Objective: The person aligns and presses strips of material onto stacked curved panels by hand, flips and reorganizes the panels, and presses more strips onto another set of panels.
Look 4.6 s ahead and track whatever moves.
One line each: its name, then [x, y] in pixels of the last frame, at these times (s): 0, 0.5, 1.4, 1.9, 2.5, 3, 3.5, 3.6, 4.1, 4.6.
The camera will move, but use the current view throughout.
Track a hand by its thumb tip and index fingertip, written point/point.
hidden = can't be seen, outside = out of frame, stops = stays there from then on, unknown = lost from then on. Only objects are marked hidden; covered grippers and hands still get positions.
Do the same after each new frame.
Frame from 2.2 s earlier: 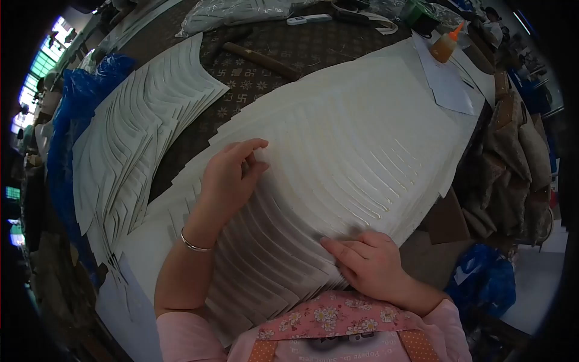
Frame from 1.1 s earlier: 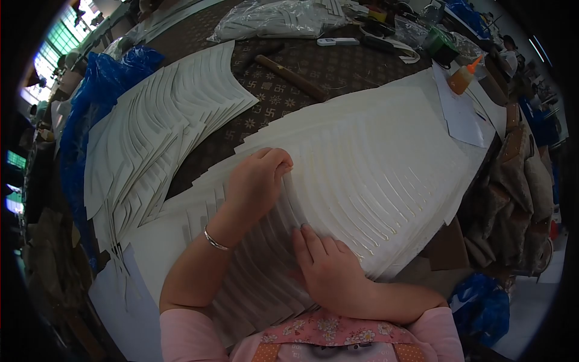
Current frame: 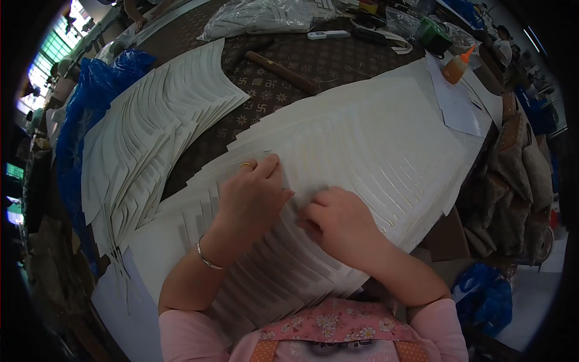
narrow grey strip: hidden hidden [274, 225] [308, 216] [311, 205] [313, 204] [308, 201] [309, 202] [318, 204] [325, 206]
left hand: [282, 194]/[278, 171] [291, 202]/[278, 167] [249, 202]/[243, 152] [266, 169]/[270, 155] [285, 156]/[285, 146] [285, 157]/[287, 148] [284, 155]/[289, 143] [285, 156]/[290, 143] [299, 242]/[316, 224] [301, 255]/[322, 232]
right hand: [304, 234]/[303, 213] [324, 238]/[327, 218] [300, 288]/[303, 262] [341, 272]/[341, 256] [345, 264]/[346, 245] [345, 262]/[344, 245] unknown

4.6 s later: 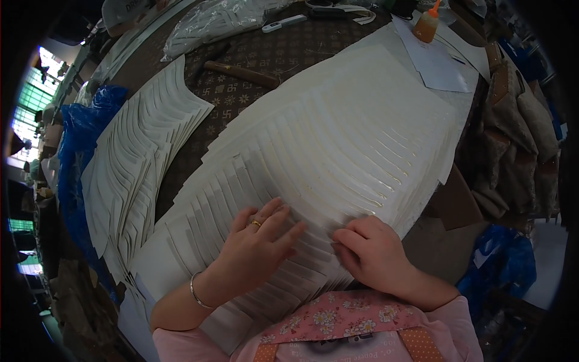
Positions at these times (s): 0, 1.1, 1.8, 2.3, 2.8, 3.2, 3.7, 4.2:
narrow grey strip: [289, 202] [277, 204] [275, 200] [275, 196] [270, 197] [290, 207] stops
left hand: [287, 252]/[302, 227] [280, 252]/[287, 231] [254, 158]/[249, 154] [257, 155]/[252, 153] [260, 184]/[256, 166] [261, 190]/[251, 167] [132, 279]/[127, 280] [125, 280]/[125, 278]
right hand: [340, 248]/[338, 239] [304, 257]/[294, 227] [283, 253]/[279, 214] [278, 251]/[280, 219] [277, 244]/[277, 207] [306, 271]/[294, 235] [384, 226]/[385, 202] [391, 238]/[394, 217]

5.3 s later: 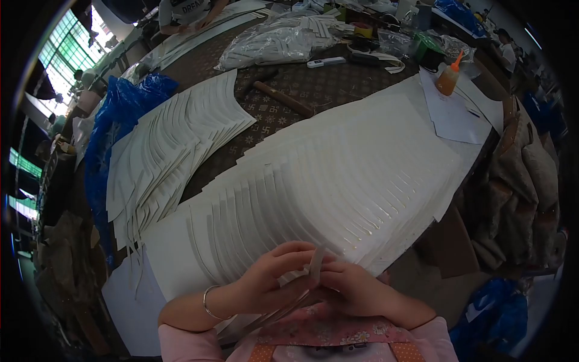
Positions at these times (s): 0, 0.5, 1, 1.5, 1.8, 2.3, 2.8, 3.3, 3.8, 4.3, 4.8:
narrow grey strip: [301, 295] [293, 260] [297, 242] [292, 236] [304, 217] [308, 207] [310, 209] [309, 207] [308, 207] [308, 207] [315, 207]
narrow grey strip: [299, 297] [285, 258] [273, 224] [253, 204] [261, 169] [277, 158] [281, 157] [281, 155] [283, 155] [284, 157] hidden
left hand: [311, 278]/[325, 257] [275, 243]/[278, 229] [270, 205]/[274, 193] [265, 189]/[271, 180] [282, 177]/[280, 168] [290, 170]/[290, 158] [293, 170]/[293, 158] [293, 167]/[292, 157] [293, 167]/[292, 157] [291, 163]/[286, 153] [313, 204]/[298, 168]
right hand: [316, 293]/[309, 282] [336, 298]/[329, 286] [345, 274]/[344, 267] [348, 272]/[344, 261] [344, 257]/[344, 248] [345, 249]/[345, 241] stops

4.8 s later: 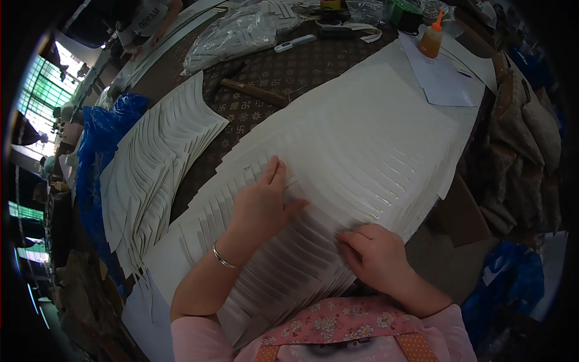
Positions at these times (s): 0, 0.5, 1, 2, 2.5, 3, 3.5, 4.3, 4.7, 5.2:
narrow grey strip: hidden hidden hidden [255, 221] [302, 209] [302, 197] [303, 196] [304, 195] [308, 195] [309, 195]
left hand: [302, 204]/[279, 166] [305, 216]/[277, 162] [311, 225]/[282, 159] [239, 172]/[272, 167] [274, 173]/[276, 153] [278, 159]/[280, 144] [279, 159]/[282, 143] [281, 154]/[281, 143] [295, 176]/[284, 149] [305, 201]/[281, 151]
right hand: [343, 247]/[344, 241] [347, 242]/[347, 236] [357, 245]/[354, 236] [321, 272]/[311, 254] [353, 255]/[348, 239] [344, 236]/[345, 229] stops

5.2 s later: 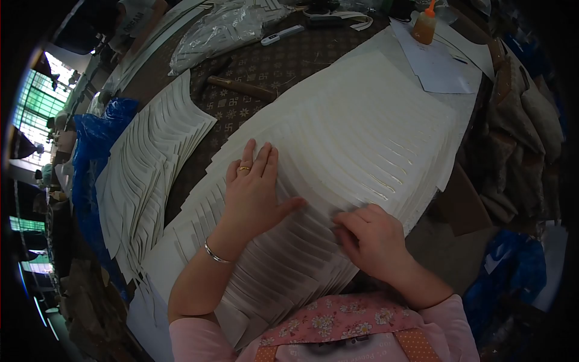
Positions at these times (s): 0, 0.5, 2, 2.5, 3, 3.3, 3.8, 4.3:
left hand: [297, 199]/[270, 148] [302, 205]/[270, 150] [311, 265]/[311, 205] [304, 261]/[306, 209] [282, 204]/[278, 169] [273, 198]/[280, 171] [274, 204]/[283, 176] [276, 206]/[284, 177]
right hand: [340, 232]/[340, 224] [342, 231]/[349, 222] [351, 236]/[325, 222] [350, 233]/[326, 215] [344, 229]/[323, 212] [306, 197]/[303, 182] [311, 205]/[306, 176] [339, 226]/[333, 198]

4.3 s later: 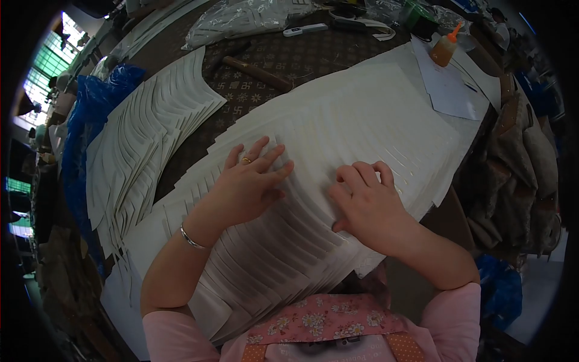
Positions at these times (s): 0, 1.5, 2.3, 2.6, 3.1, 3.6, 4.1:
left hand: [277, 197]/[289, 168] [262, 320]/[237, 280] [286, 264]/[291, 233] stops
right hand: [338, 225]/[338, 196] [318, 290]/[306, 264] [309, 297]/[303, 266] [310, 301]/[304, 268] [321, 299]/[315, 273] [332, 286]/[329, 257] [335, 282]/[336, 250]

